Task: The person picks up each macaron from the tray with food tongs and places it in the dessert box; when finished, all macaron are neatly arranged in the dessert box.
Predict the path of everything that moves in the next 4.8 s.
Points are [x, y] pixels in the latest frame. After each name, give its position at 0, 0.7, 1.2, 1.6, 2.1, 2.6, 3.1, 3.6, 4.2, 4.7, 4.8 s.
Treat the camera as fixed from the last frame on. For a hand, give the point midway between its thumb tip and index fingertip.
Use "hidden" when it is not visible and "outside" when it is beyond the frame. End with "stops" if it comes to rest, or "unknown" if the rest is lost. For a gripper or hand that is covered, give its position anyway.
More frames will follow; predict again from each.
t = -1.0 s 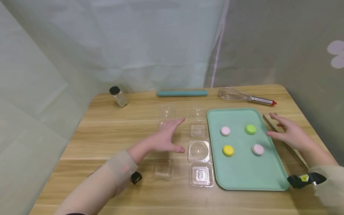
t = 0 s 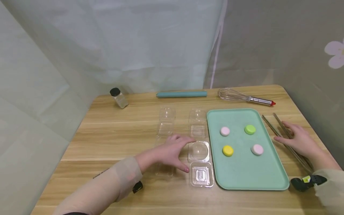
metal food tongs: [290, 143] [292, 143] [291, 140] [288, 135] [282, 130] [279, 134] [279, 140] [280, 142] [284, 146] [287, 150] [287, 150]
left hand: [187, 156] [187, 159] [190, 162] [191, 168] [191, 169] [191, 173] [192, 175] stops
right hand: [274, 128] [276, 128] [278, 127] [274, 128] [262, 125] [258, 131] [257, 138] [259, 143] [263, 145] [268, 151] [268, 152]

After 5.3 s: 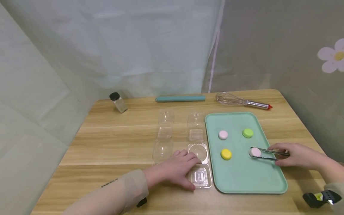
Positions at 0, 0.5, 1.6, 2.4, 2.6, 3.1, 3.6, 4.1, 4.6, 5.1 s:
metal food tongs: [285, 156] [282, 155] [260, 151] [245, 163] [242, 166] stops
pale lilac macaron: [255, 152] [252, 151] [226, 150] [212, 169] [209, 172] [204, 175] [202, 175] stops
right hand: [266, 159] [262, 156] [237, 153] [223, 169] [220, 172] [214, 175] stops

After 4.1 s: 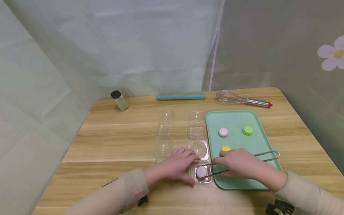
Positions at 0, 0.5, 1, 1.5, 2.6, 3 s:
metal food tongs: [239, 164] [238, 164] [240, 163] [246, 162] [273, 137] [276, 132]
left hand: [192, 172] [192, 172] [192, 172] [192, 172] [181, 132] [185, 129]
right hand: [211, 172] [211, 172] [213, 172] [222, 168] [246, 137] [251, 133]

